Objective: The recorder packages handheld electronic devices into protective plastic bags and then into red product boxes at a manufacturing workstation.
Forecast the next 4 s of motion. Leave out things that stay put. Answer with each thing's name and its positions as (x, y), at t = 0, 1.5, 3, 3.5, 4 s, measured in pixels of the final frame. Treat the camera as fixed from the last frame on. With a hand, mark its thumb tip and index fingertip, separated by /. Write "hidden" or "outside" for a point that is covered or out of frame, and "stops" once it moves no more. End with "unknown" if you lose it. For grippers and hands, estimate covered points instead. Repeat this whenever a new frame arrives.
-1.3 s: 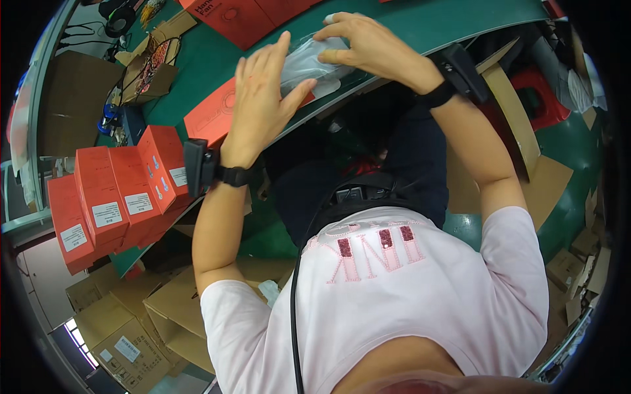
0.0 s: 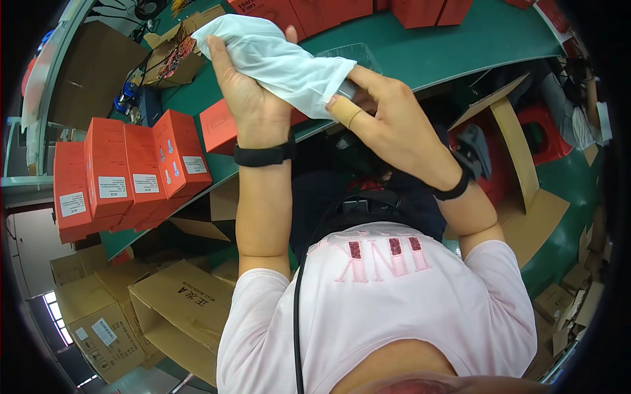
red Handheld Fan box: (225, 125) (225, 125) (225, 125) (225, 125) (240, 112)
handheld fan in white bag: (278, 65) (328, 23) (415, 216) (365, 110) (328, 84)
clear plastic tray: (350, 57) (350, 57) (350, 57) (350, 57) (313, 94)
left hand: (203, 41)/(236, 25) (350, 67)/(342, 37) (374, 212)/(391, 187) (348, 150)/(328, 64) (307, 123)/(285, 54)
right hand: (337, 105)/(326, 74) (376, 71)/(373, 39) (367, 176)/(359, 185) (398, 135)/(350, 86) (344, 101)/(318, 76)

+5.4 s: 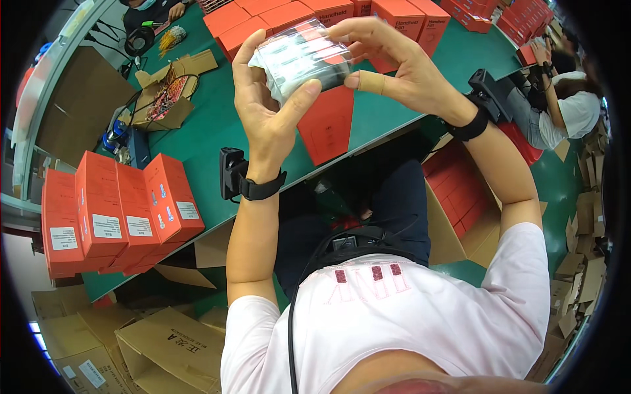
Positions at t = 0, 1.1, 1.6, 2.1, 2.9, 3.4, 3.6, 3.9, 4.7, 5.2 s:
red Handheld Fan box: (325, 118) (313, 110) (309, 105) (296, 101) (367, 51) (358, 40) stops
red Handheld Fan box: (101, 202) (101, 202) (101, 202) (101, 202) (101, 202) (101, 202) (101, 202) (101, 202) (60, 229) (57, 223)
handheld fan in white bag: (286, 67) (294, 118) hidden hidden hidden hidden hidden hidden hidden hidden
left hand: (317, 84)/(258, 32) (335, 120)/(296, 85) (345, 120)/(284, 89) (340, 124)/(282, 100) (67, 326)/(33, 148) (135, 367)/(58, 334) (121, 386)/(76, 374) unknown
right hand: (349, 88)/(331, 35) (320, 106)/(313, 44) (308, 115)/(289, 76) (300, 137)/(295, 80) (356, 36)/outside (348, 139)/(323, 60) (275, 158)/(227, 90) (226, 127)/(182, 60) (229, 177)/(186, 114) (249, 172)/(217, 109)

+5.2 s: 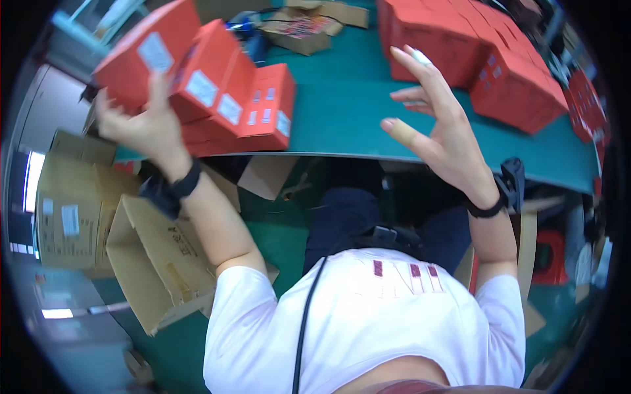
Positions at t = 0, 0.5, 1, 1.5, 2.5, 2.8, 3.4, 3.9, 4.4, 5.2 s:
red Handheld Fan box: (148, 54) (384, 109) (397, 118) (392, 133) (397, 137) (399, 123) (394, 123) (358, 106) (360, 107) (372, 108)
handheld fan in white bag: hidden hidden hidden hidden hidden hidden (425, 143) (426, 117) (428, 105) (412, 99)
clear plastic tray: hidden hidden hidden hidden hidden hidden (449, 136) (455, 121) stops
left hand: (160, 69)/(108, 88) (411, 168)/(439, 119) (414, 151)/(443, 121) (417, 166)/(447, 138) (400, 162)/(428, 126) (396, 157)/(418, 108) (398, 159)/(418, 107) (399, 138)/(404, 81) (421, 130)/(423, 83) (378, 50)/(392, 49)
right hand: (391, 121)/(398, 52) (455, 159)/(466, 134) (435, 162)/(446, 139) (430, 167)/(435, 136) (446, 168)/(440, 142) (443, 162)/(434, 144) (424, 129)/(420, 117) (461, 101)/(459, 92) (440, 96)/(444, 92) (442, 143)/(444, 130)

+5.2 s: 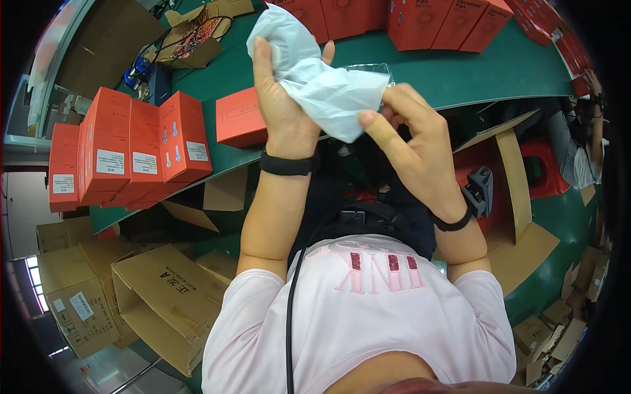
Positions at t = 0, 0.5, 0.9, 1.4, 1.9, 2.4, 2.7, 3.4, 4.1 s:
handheld fan in white bag: (314, 79) (314, 89) (319, 88) (323, 80) (324, 80) (368, 38) (350, 66) (360, 91) (382, 118)
left hand: (255, 39)/(276, 28) (232, 43)/(257, 32) (228, 45)/(281, 35) (279, 40)/(294, 32) (276, 34)/(291, 28) (409, 137)/(361, 78) (376, 65)/(379, 51) (353, 66)/(355, 55) (350, 127)/(367, 82)
right hand: (366, 119)/(366, 100) (365, 135)/(341, 121) (363, 143)/(339, 106) (363, 132)/(344, 105) (377, 138)/(348, 101) (399, 85)/(401, 57) (374, 128)/(393, 74) (422, 132)/(488, 79) (405, 155)/(373, 97)

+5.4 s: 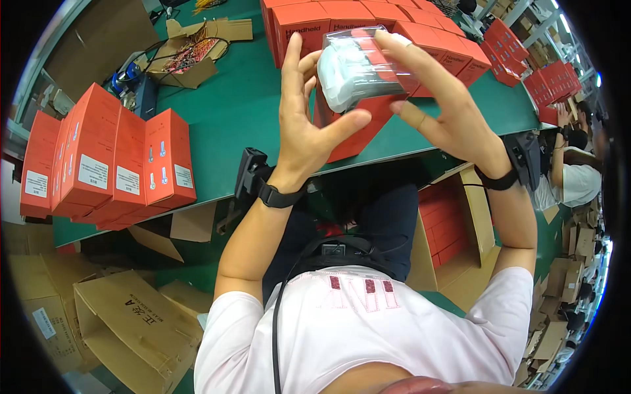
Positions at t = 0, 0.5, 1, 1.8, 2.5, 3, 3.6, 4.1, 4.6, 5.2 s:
red Handheld Fan box: (353, 123) (361, 125) (355, 121) (355, 121) (332, 117) (332, 113) (330, 103) (379, 67) (379, 90) (379, 90)
red Handheld Fan box: (38, 164) (38, 164) (38, 164) (38, 164) (38, 164) (38, 164) (38, 164) (38, 164) (36, 168) (258, 104)
handheld fan in white bag: (340, 74) (334, 68) (330, 65) (336, 96) hidden hidden hidden hidden hidden hidden
clear plastic tray: (365, 64) (366, 62) (359, 65) (345, 92) hidden hidden hidden hidden hidden hidden
left hand: (367, 118)/(289, 39) (357, 89)/(328, 22) (345, 65)/(324, 21) (330, 82)/(332, 61) (370, 163)/(324, 84) (362, 146)/(310, 94) (368, 141)/(308, 90) (144, 202)/(89, 210) (34, 181)/(24, 193) (297, 164)/(300, 118)
right hand: (396, 113)/(370, 54) (383, 119)/(382, 52) (409, 97)/(431, 62) (363, 108)/(397, 53) (339, 123)/(331, 76) (345, 129)/(328, 84) (339, 122)/(332, 57) (402, 65)/(385, 19) (382, 87)/(399, 29) (330, 176)/(355, 110)

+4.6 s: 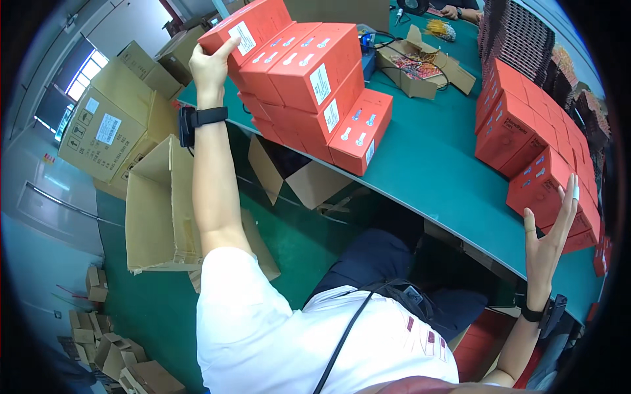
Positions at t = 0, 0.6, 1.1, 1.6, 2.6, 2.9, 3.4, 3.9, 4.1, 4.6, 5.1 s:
red Handheld Fan box: (245, 32) (456, 154) (460, 182) (458, 219) (472, 213) (469, 203) (447, 180) (445, 179) (445, 175) (469, 193) (469, 193)
handheld fan in white bag: hidden hidden hidden hidden (476, 231) (478, 219) (485, 211) (479, 208) (492, 204) (491, 159) (489, 175)
clear plastic tray: hidden hidden hidden hidden hidden (486, 227) (491, 215) (483, 222) stops
left hand: (238, 37)/(213, 36) (445, 217)/(476, 188) (447, 199)/(488, 196) (460, 253)/(494, 229) (454, 239)/(494, 197) (453, 229)/(494, 186) (441, 210)/(477, 175) (473, 217)/(491, 180) (472, 218)/(494, 178) (477, 110)/(489, 109) (478, 129)/(490, 132)
right hand: (535, 209)/(568, 178) (464, 243)/(510, 212) (469, 252)/(496, 230) (477, 255)/(489, 228) (496, 253)/(497, 230) (492, 251)/(493, 223) (507, 223)/(509, 213) (491, 208)/(493, 200) (507, 195)/(509, 189) (543, 230)/(544, 218) (481, 230)/(496, 210)

